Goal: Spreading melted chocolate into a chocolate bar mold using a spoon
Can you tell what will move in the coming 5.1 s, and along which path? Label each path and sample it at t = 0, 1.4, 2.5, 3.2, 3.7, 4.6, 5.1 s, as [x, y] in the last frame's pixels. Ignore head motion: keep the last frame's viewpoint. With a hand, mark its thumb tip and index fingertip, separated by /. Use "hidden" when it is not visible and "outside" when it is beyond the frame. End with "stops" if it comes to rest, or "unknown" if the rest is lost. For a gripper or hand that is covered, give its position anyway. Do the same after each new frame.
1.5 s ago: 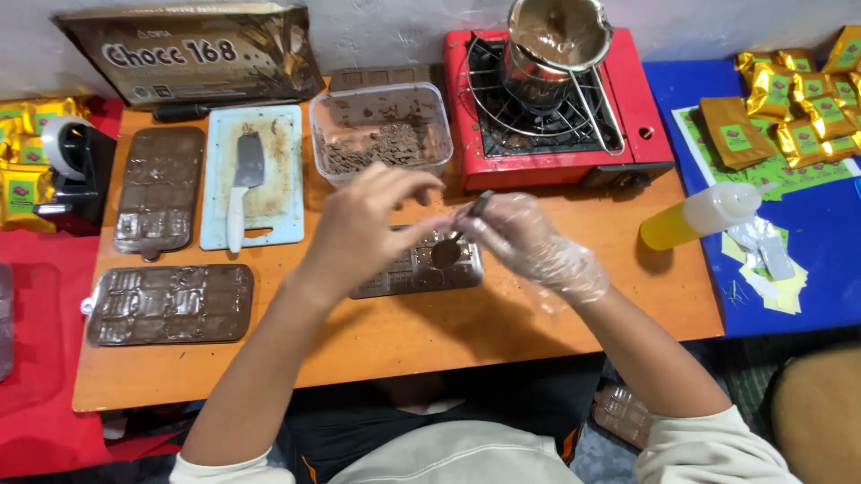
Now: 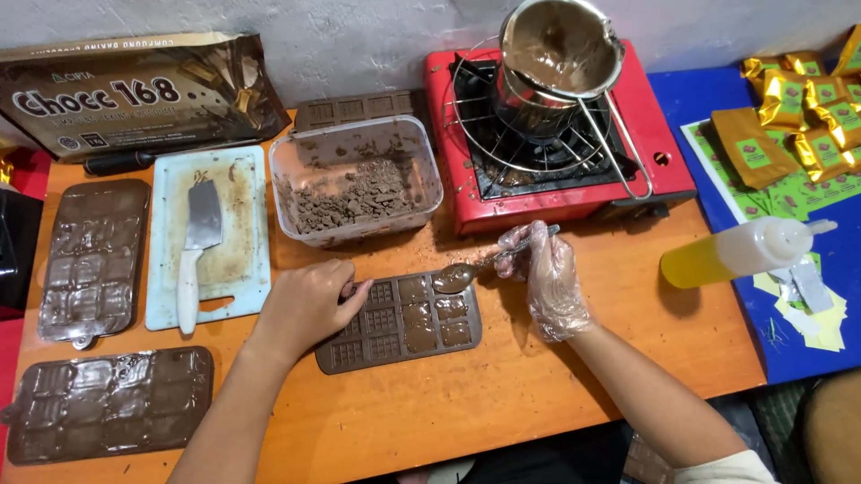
metal spoon: [492, 257] [509, 265] [504, 276] [493, 279] [495, 281] [494, 293] [495, 295]
left hand: [365, 287]/[339, 300] [384, 294]/[352, 304] [377, 290]/[346, 304] stops
right hand: [542, 218]/[506, 243] [560, 222]/[524, 252] [544, 231]/[513, 260] [544, 225]/[511, 261] [553, 224]/[518, 259] [541, 231]/[511, 268] [535, 235]/[505, 272]

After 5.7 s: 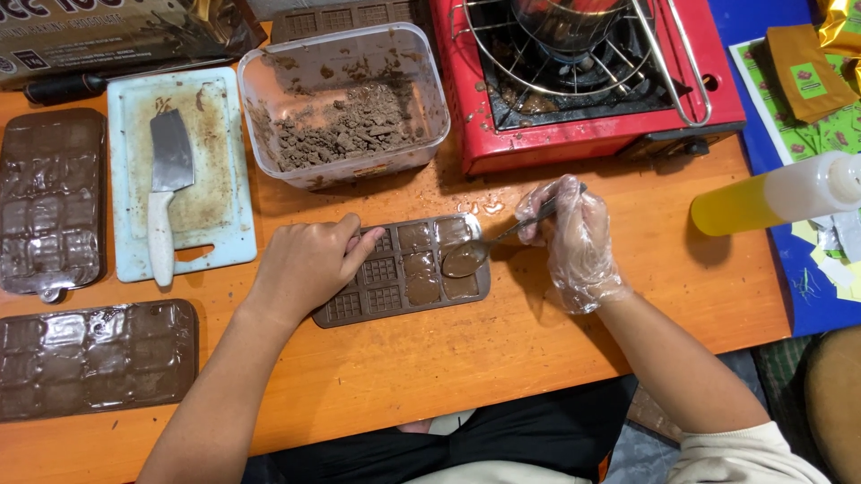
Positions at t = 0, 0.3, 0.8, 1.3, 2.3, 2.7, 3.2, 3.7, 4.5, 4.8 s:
metal spoon: [506, 235] [515, 230] [520, 237] [516, 244] [512, 241] [512, 241] [502, 248] [510, 235] [512, 215] [511, 205]
right hand: [569, 173]/[526, 210] [594, 168]/[544, 210] [587, 173]/[539, 219] [567, 174]/[534, 220] [554, 184]/[521, 225] [556, 176]/[522, 221] [553, 184]/[518, 222] [564, 173]/[530, 211] [578, 160]/[533, 196] [578, 158]/[535, 191]

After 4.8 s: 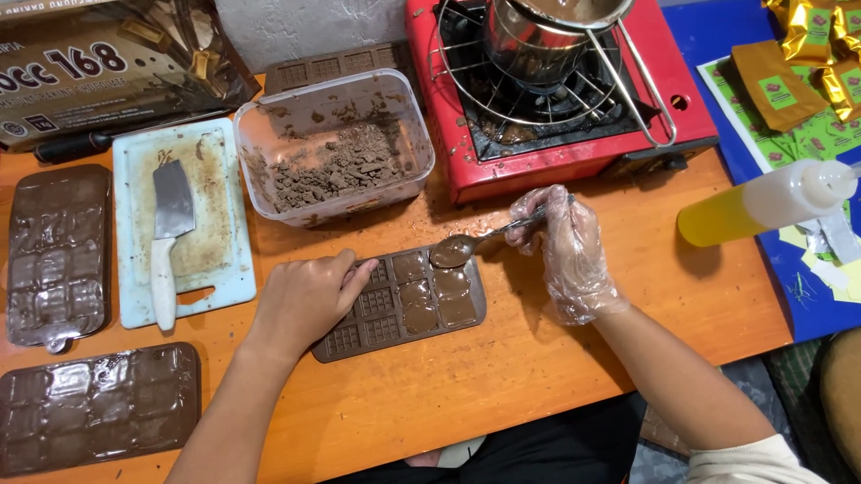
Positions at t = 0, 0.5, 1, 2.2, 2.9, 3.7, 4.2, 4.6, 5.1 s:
metal spoon: [498, 231] [474, 235] [462, 242] [483, 237] [494, 237] [482, 235] [461, 246] [462, 248] [481, 247]
right hand: [557, 183]/[520, 216] [534, 195]/[499, 221] [507, 207]/[483, 229] [545, 193]/[509, 219] [559, 192]/[519, 220] [552, 193]/[514, 219] [509, 207]/[488, 233] [514, 205]/[488, 232] [536, 198]/[502, 227]

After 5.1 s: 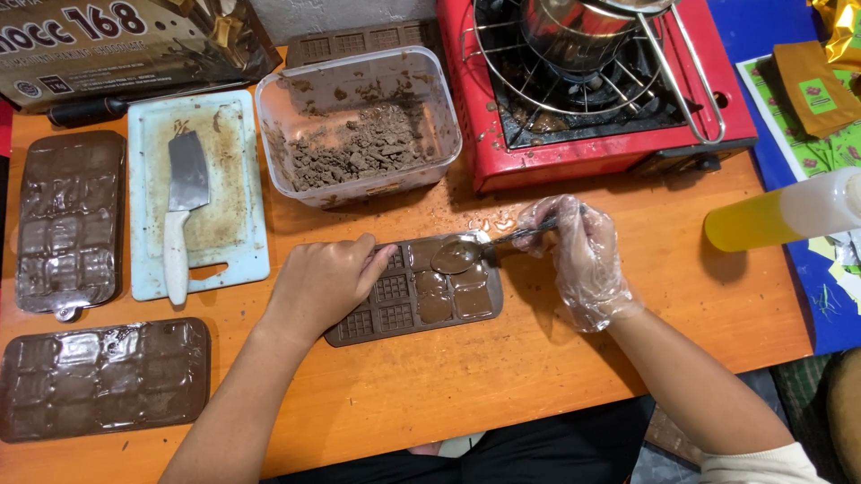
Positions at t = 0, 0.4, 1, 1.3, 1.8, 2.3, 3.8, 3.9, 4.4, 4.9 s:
metal spoon: [506, 239] [496, 243] [487, 249] [482, 251] [486, 243] [483, 245] [477, 250] [477, 252] [503, 240] [518, 239]
right hand: [569, 191]/[528, 220] [555, 201]/[517, 232] [544, 200]/[513, 232] [540, 203]/[509, 232] [552, 199]/[517, 226] [554, 204]/[514, 233] [539, 238]/[501, 249] [543, 238]/[504, 250] [578, 201]/[531, 226] [591, 184]/[543, 220]

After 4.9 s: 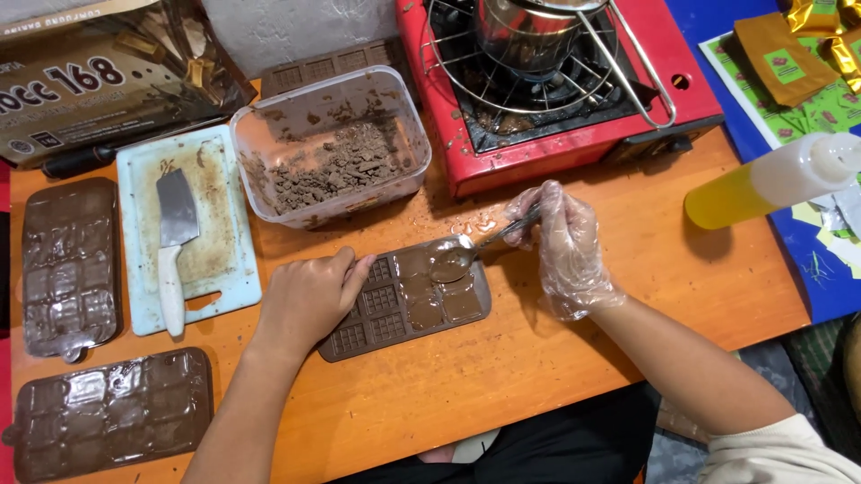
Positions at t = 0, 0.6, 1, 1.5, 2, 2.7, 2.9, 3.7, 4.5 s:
metal spoon: [494, 238] [488, 239] [488, 244] [480, 249] [473, 240] [473, 246] [469, 247] [471, 272] [463, 274]
left hand: [367, 264]/[341, 286] [367, 263]/[339, 282] [368, 263]/[339, 283] [364, 262]/[336, 278] [350, 249]/[325, 284] [343, 243]/[331, 259] [343, 244]/[327, 263] [351, 245]/[343, 250] [357, 250]/[347, 254]
right hand: [556, 178]/[516, 217] [551, 180]/[513, 215] [547, 181]/[511, 221] [530, 187]/[502, 221] [519, 177]/[491, 205] [519, 182]/[489, 212] [523, 186]/[490, 213] [515, 203]/[493, 240] [511, 210]/[486, 245]

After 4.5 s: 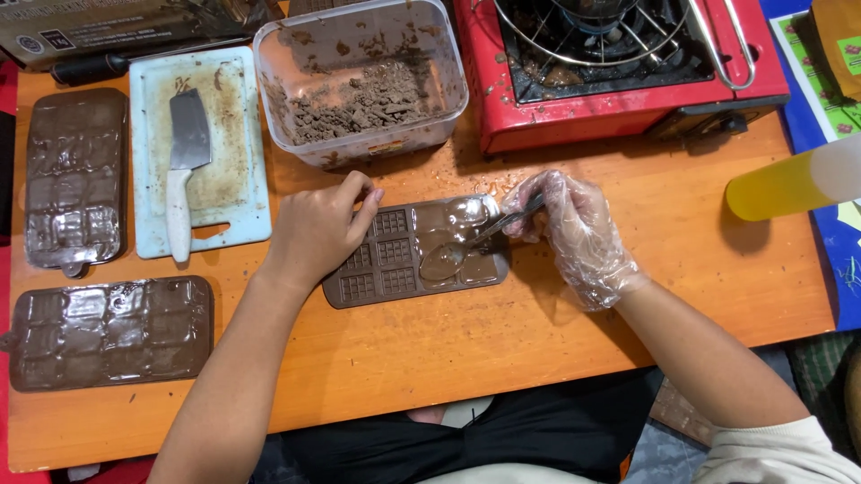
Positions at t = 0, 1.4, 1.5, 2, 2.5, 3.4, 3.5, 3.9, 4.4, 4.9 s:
metal spoon: [487, 233] [490, 216] [490, 219] [512, 224] [513, 243] [522, 211] [519, 217] [522, 236] [521, 262] [508, 250]
right hand: [550, 168]/[515, 206] [560, 180]/[521, 206] [555, 182]/[519, 213] [591, 176]/[546, 205] [605, 249]/[560, 251] [620, 196]/[563, 208] [604, 200]/[558, 212] [593, 210]/[551, 229] [593, 251]/[544, 262] [585, 215]/[542, 239]

